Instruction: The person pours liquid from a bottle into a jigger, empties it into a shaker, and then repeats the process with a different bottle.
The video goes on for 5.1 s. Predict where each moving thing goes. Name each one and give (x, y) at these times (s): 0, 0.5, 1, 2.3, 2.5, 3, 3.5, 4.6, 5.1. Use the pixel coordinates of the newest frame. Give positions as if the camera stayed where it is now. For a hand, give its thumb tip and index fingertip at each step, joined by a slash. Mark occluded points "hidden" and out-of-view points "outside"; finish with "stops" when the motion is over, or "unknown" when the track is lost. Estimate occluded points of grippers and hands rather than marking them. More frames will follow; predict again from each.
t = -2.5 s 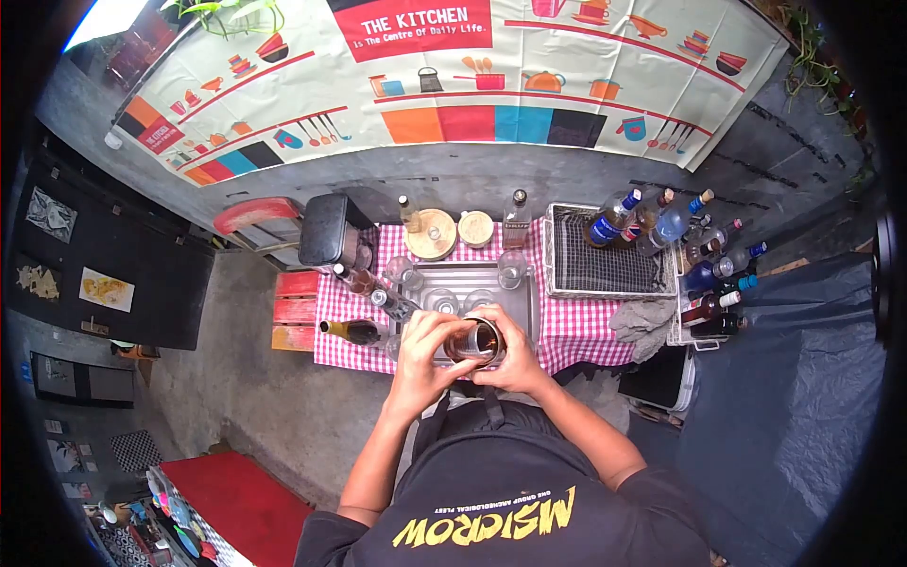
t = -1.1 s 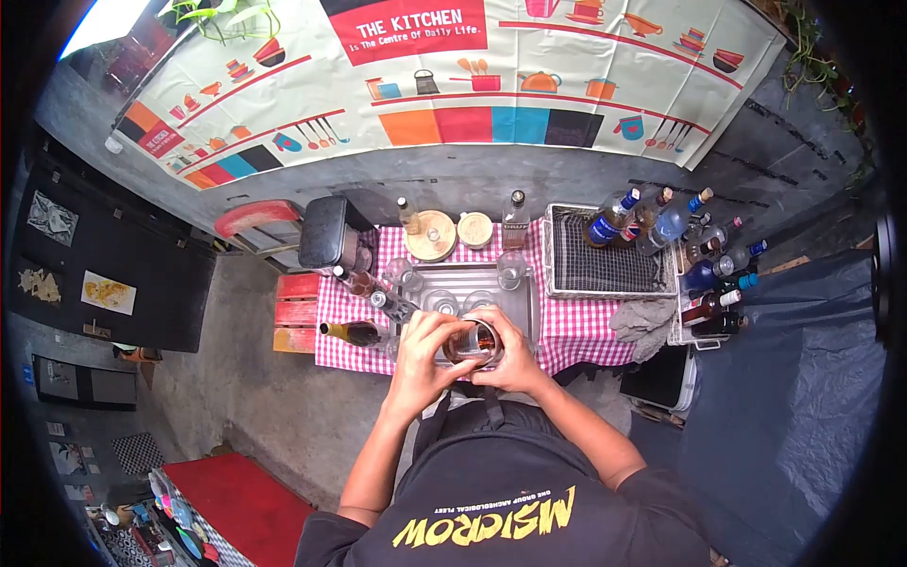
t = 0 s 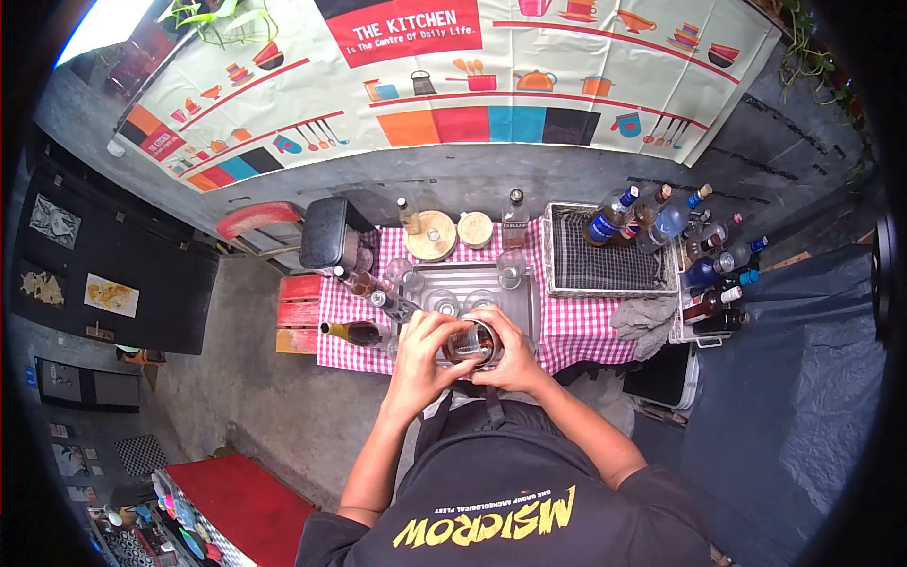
clear glass jigger: (461, 342) (462, 344) (461, 344) (464, 343) (464, 343) (465, 342) (465, 343) (445, 339) (405, 339)
metal shaker cup: (480, 343) (485, 348) (484, 350) (487, 349) (488, 349) (492, 349) (493, 350) (489, 342) (426, 326)
left hand: (473, 363)/(468, 325) (474, 365)/(469, 329) (475, 365)/(468, 330) (474, 365)/(469, 330) (477, 364)/(469, 330) (477, 364)/(471, 330) (477, 364)/(469, 331) (453, 363)/(448, 324) (417, 355)/(405, 321)
right hand: (468, 374)/(468, 319) (470, 377)/(469, 321) (470, 378)/(468, 322) (470, 377)/(470, 321) (470, 376)/(471, 320) (471, 375)/(471, 319) (471, 375)/(471, 319) (471, 370)/(475, 315) (447, 365)/(460, 316)

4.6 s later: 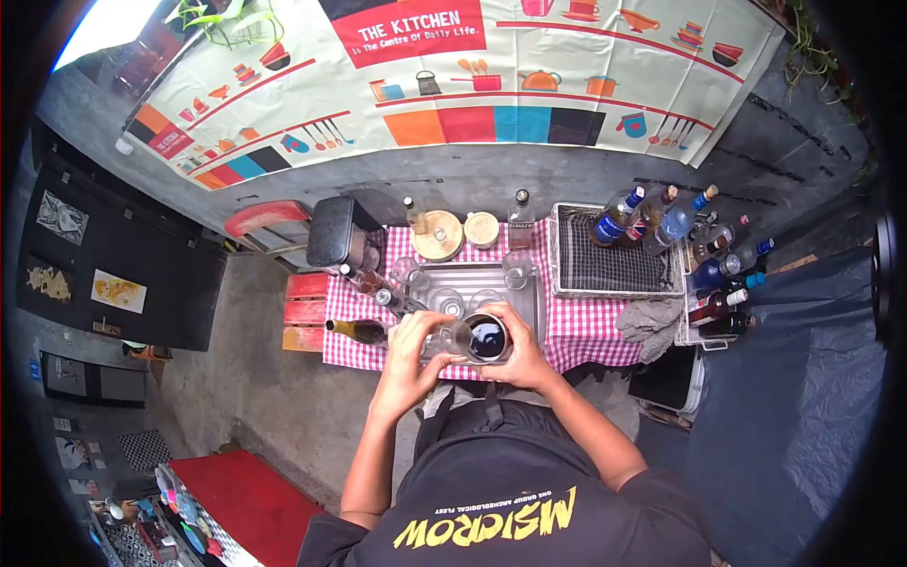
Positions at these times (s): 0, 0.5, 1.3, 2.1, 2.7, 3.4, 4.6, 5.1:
clear glass jigger: (448, 337) (409, 337) (342, 335) (314, 335) (323, 332) (321, 328) (434, 309) (462, 303)
metal shaker cup: (486, 339) (466, 338) (445, 348) (434, 345) (438, 344) (438, 344) (438, 344) hidden
glass liquor bottle with dark neck label: (402, 305) (402, 305) (402, 305) (402, 305) (406, 306) (398, 281) (533, 308) (570, 298)
left hand: (455, 361)/(450, 323) (420, 352)/(409, 319) (345, 352)/(340, 319) (315, 353)/(312, 321) (325, 348)/(322, 319) (323, 344)/(321, 313) (447, 328)/(440, 285) (473, 327)/(463, 282)
right hand: (474, 369)/(478, 314) (450, 363)/(464, 315) (438, 362)/(448, 331) (420, 344)/(441, 317) (397, 320)/(414, 297) (390, 292)/(414, 263) (531, 337)/(551, 295) (568, 326)/(588, 289)

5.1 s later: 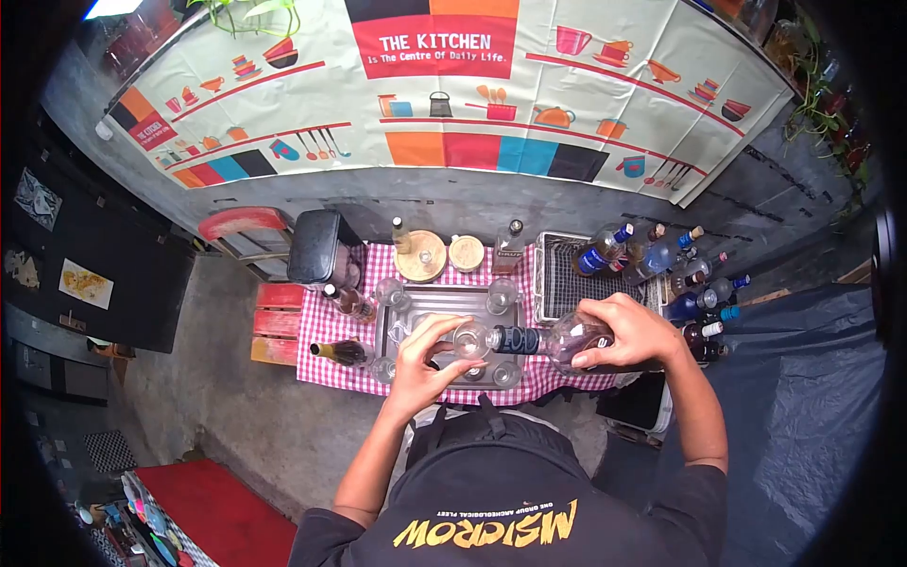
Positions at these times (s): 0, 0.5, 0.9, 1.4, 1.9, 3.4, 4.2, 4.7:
glass liquor bottle with dark neck label: (575, 340) (587, 341) (587, 339) (589, 343) (591, 346) stops
left hand: (477, 364)/(470, 319) (482, 364)/(479, 322) (481, 367)/(477, 324) (479, 372)/(474, 329) (480, 377)/(472, 334) stops
right hand: (573, 367)/(589, 330) (583, 367)/(601, 330) (583, 368)/(603, 326) (583, 372)/(603, 325) (584, 375)/(606, 327) (587, 370)/(609, 324) (588, 374)/(610, 325) (588, 379)/(612, 328)

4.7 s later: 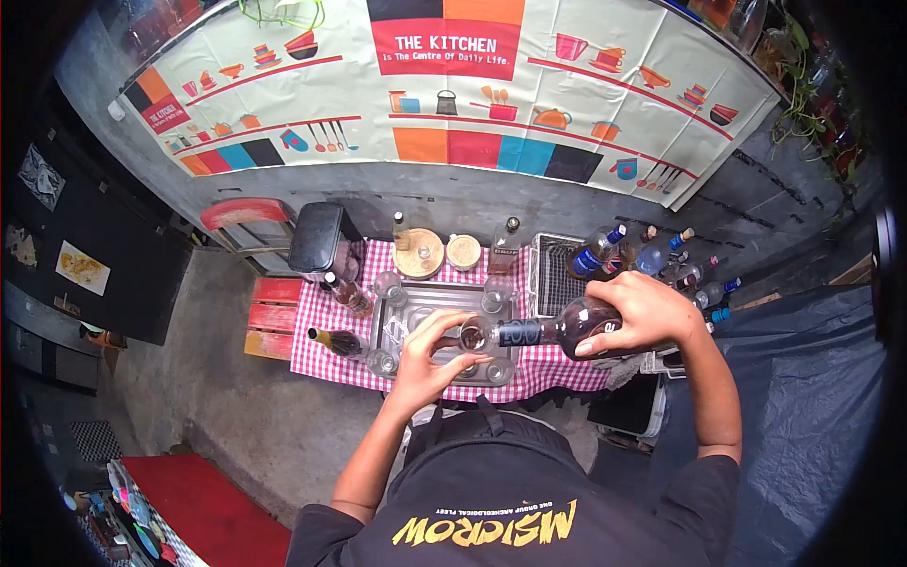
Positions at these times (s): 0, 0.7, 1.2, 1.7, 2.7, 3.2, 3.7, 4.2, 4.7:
clear glass jigger: (473, 335) (474, 336) (475, 335) (476, 336) (476, 334) (470, 333) (452, 336) (394, 349) (315, 353)
glass liquor bottle with dark neck label: (588, 327) (589, 329) (588, 329) (590, 328) (589, 329) (582, 334) (561, 351) (490, 314) (388, 296)
left hand: (479, 358)/(473, 317) (482, 361)/(474, 319) (481, 358)/(475, 318) (481, 358)/(477, 317) (480, 359)/(477, 317) (480, 357)/(475, 313) (464, 360)/(456, 315) (415, 369)/(390, 331) (336, 370)/(310, 338)
right hand: (582, 356)/(604, 312) (582, 360)/(603, 315) (583, 356)/(605, 312) (584, 358)/(606, 313) (584, 359)/(603, 313) (577, 365)/(598, 323) (560, 377)/(563, 332) (476, 332)/(487, 299) (379, 303)/(396, 282)

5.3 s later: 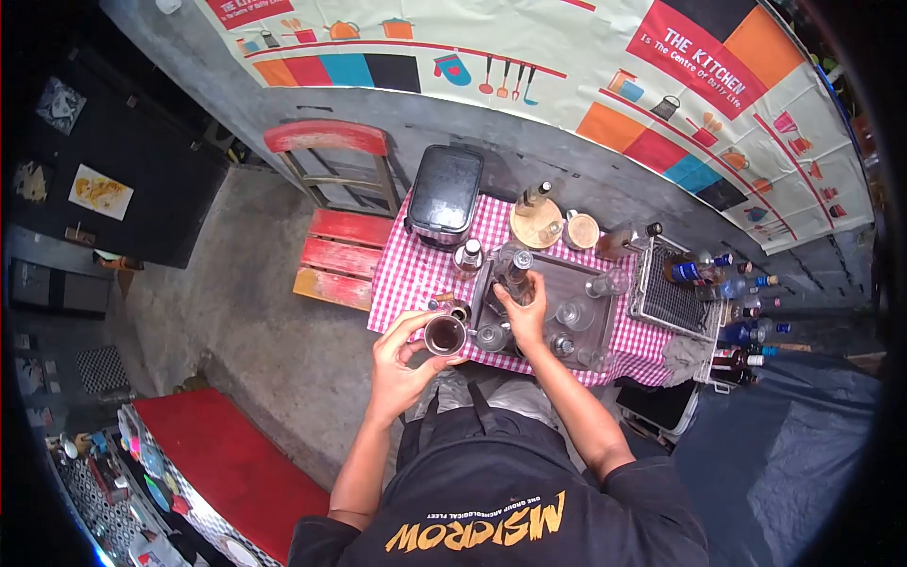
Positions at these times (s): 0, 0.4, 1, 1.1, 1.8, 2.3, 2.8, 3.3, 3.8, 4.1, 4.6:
clear glass jigger: (444, 336) (431, 328) (463, 331) (473, 332) (549, 330) (568, 333) (570, 345) (579, 350) (585, 355) stops
metal shaker cup: (533, 345) (533, 345) (533, 345) (533, 345) (524, 343) (549, 343) (581, 351) (591, 355) stops
left hand: (458, 360)/(439, 315) (444, 356)/(431, 308) (471, 360)/(466, 312) (481, 360)/(477, 312) (558, 357)/(551, 311) (573, 357)/(570, 314) (572, 368)/(573, 327) (574, 372)/(584, 333) (579, 376)/(592, 338) stops
right hand: (495, 287)/(518, 274) (492, 301)/(519, 288) (509, 322)/(533, 297) (515, 333)/(540, 310) (517, 360)/(530, 328) (538, 360)/(555, 326) (556, 371)/(581, 325) (557, 376)/(583, 322) (560, 381)/(582, 325) stops

